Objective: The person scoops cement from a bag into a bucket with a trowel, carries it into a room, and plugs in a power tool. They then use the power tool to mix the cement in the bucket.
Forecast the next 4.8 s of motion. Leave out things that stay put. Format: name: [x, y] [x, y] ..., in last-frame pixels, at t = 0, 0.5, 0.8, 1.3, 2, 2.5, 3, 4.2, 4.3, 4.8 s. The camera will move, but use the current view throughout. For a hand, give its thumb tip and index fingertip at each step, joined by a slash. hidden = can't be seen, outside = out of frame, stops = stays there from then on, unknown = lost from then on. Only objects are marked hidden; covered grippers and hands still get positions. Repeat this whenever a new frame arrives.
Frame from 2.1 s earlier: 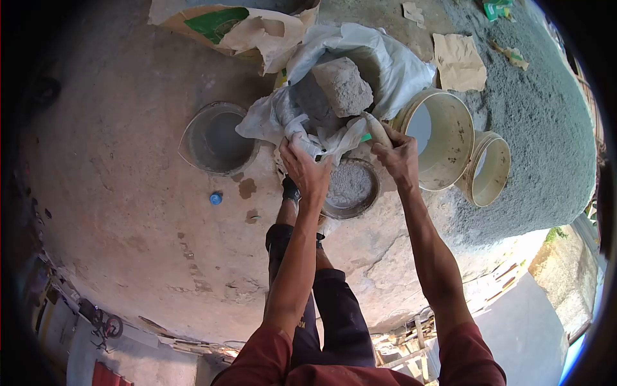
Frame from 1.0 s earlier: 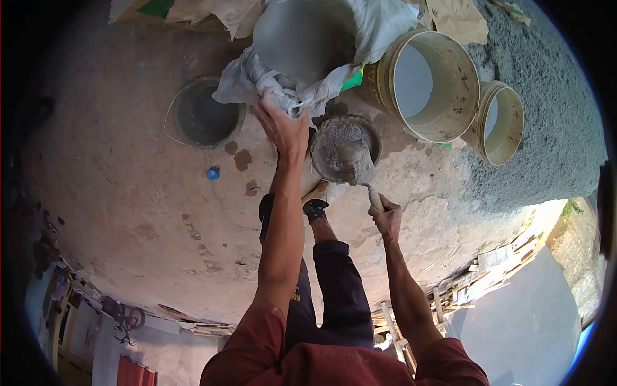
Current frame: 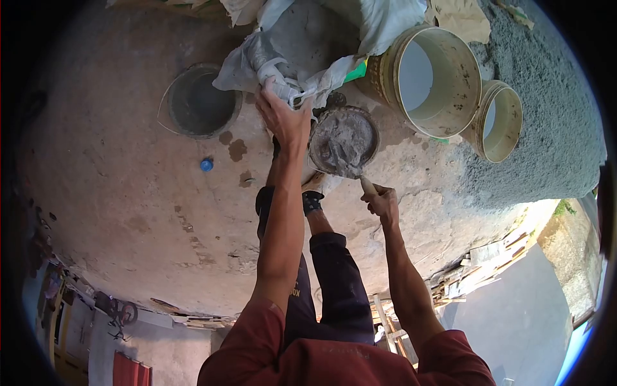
trowel with wooden handle: [355, 170] [367, 181] [388, 112] [331, 33] [319, 50] [307, 46] [301, 38] [355, 56] [361, 64] [384, 154]
white plastic cement sack: [313, 46] [312, 36] [310, 28] [300, 29] [305, 25] [313, 21] [314, 19] [318, 26] [318, 26] [320, 31]
right hand: [364, 188]/[363, 189] [383, 207]/[385, 211] [420, 159]/[419, 139] [345, 36]/[340, 34] [322, 55]/[328, 56] [312, 54]/[318, 46] [306, 47]/[308, 36] [382, 100]/[383, 76] [390, 111]/[390, 86] [398, 198]/[401, 176]

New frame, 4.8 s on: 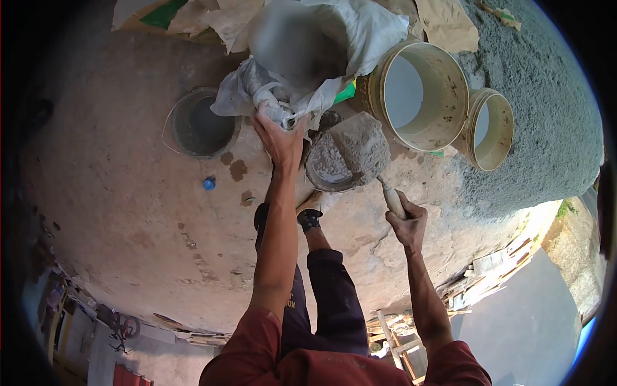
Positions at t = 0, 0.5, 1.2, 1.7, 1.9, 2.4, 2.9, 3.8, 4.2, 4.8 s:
trowel with wooden handle: [375, 171] [358, 191] [354, 189] [356, 185] [360, 186] [347, 176] [366, 192] [321, 41] [316, 56] [301, 66]
white plastic cement sack: [308, 56] [310, 64] [304, 69] [307, 68] [302, 68] [302, 70] [301, 63] [284, 54] [286, 52] [291, 51]
right hand: [390, 212]/[392, 191] [366, 218]/[372, 203] [363, 213]/[368, 200] [369, 205]/[371, 198] [373, 203]/[379, 199] [366, 189]/[357, 190] [392, 214]/[383, 218] [336, 45]/[325, 38] [335, 63]/[319, 53] [310, 73]/[310, 67]

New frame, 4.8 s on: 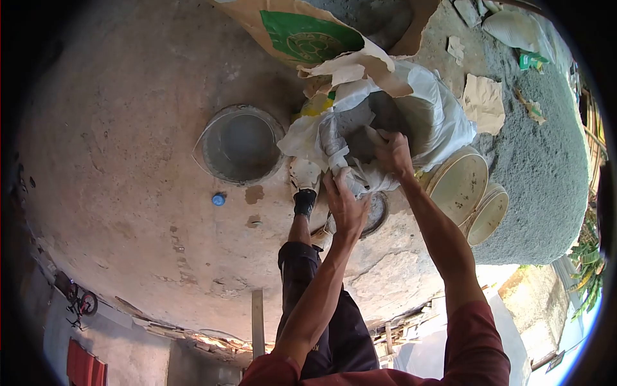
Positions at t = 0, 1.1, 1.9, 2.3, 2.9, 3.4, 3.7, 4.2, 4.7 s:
trowel with wooden handle: [369, 130] [391, 146] [419, 204] [406, 253] [373, 244] [378, 248] [380, 251] [384, 243] [373, 239]
white plastic cement sack: [378, 124] [391, 133] [390, 141] [389, 145] [388, 152] stops
right hand: [376, 144]/[376, 134] [405, 181]/[407, 159] [428, 245]/[432, 223] [411, 286]/[415, 268] [376, 268]/[381, 254] [381, 267]/[384, 256] [384, 267]/[386, 261] [390, 258]/[390, 253] [381, 262]/[374, 244]

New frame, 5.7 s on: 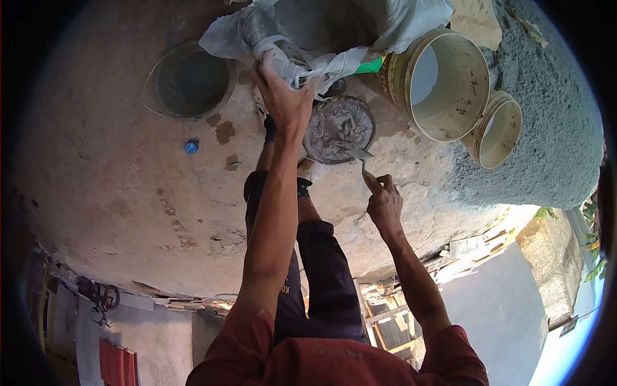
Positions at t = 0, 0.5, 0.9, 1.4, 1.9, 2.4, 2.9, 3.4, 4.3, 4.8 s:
trowel with wooden handle: [362, 159] [411, 153] [354, 25] [319, 20] [316, 16] [334, 18] [393, 74] [384, 177] [368, 173] [388, 185]
white plastic cement sack: [326, 31] [322, 23] [323, 10] [320, 7] [326, 5] [335, 4] [335, 13] [331, 25] [333, 28] [333, 21]
right hand: [380, 191]/[367, 170] [413, 214]/[426, 186] [380, 49]/[380, 37] [326, 29]/[328, 17] [335, 32]/[339, 18] [358, 55]/[362, 37] [411, 137]/[419, 108] [391, 216]/[398, 197] [371, 187]/[376, 178] [395, 215]/[405, 198]

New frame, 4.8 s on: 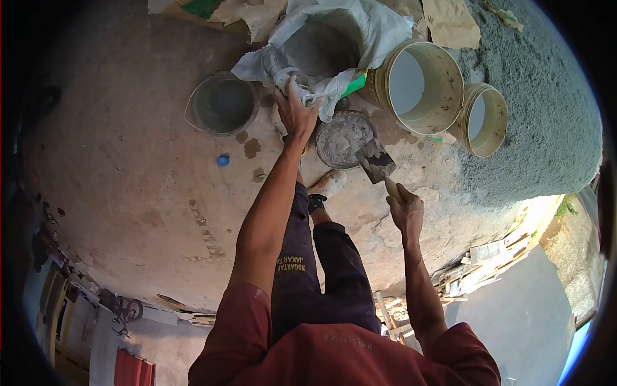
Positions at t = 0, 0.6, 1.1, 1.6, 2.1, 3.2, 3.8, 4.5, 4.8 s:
trowel with wooden handle: [383, 172] [341, 52] [320, 69] [317, 69] [327, 63] [376, 167] [365, 154] [354, 148] [360, 153]
left hand: [323, 98]/[290, 74] [321, 101]/[298, 87] [321, 104]/[301, 89] [325, 107]/[304, 92] [325, 104]/[299, 86] [324, 106]/[291, 79] [324, 108]/[291, 81] [320, 214]/[296, 194] [327, 237]/[305, 219]
right hand: [392, 195]/[399, 182] [352, 56]/[346, 51] [320, 66]/[322, 60] [322, 70]/[326, 61] [344, 74]/[344, 61] [387, 192]/[392, 179] [371, 163]/[377, 161] [370, 172]/[365, 163] [374, 181]/[371, 173]

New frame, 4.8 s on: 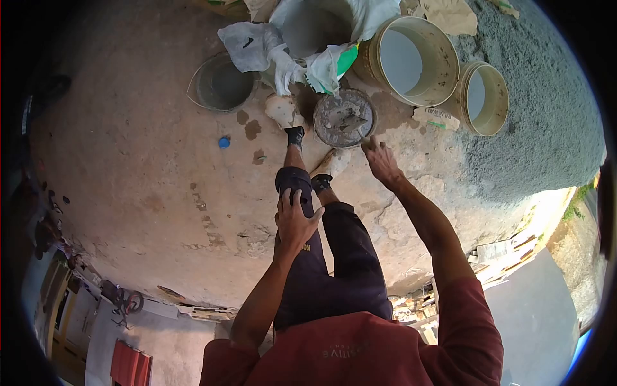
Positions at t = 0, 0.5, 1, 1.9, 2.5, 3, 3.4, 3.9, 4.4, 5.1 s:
trowel with wooden handle: [358, 129] [369, 128] [364, 135] [322, 38] [331, 42] [331, 42] [331, 42] [331, 42] [331, 42] hidden
small dark bucket of cement: [344, 119] [344, 119] [344, 119] [344, 119] [344, 119] [346, 117] [348, 116] [370, 145] [413, 211] [433, 249]
left hand: [321, 207]/[298, 189] [324, 199]/[302, 184] [323, 195]/[303, 182] [314, 178]/[294, 163] [307, 176]/[289, 163] [310, 172]/[293, 156] [315, 167]/[298, 149] [314, 158]/[296, 140] [206, 160]/[198, 161] [306, 153]/[284, 152]
right hand: [372, 154]/[368, 146] [383, 154]/[373, 140] [374, 161]/[375, 146] [336, 43]/[340, 39] [315, 151]/[316, 145] [320, 137]/[329, 133] [343, 127]/[348, 129] [373, 162]/[378, 163] [427, 227]/[425, 226] [446, 265]/[442, 265]

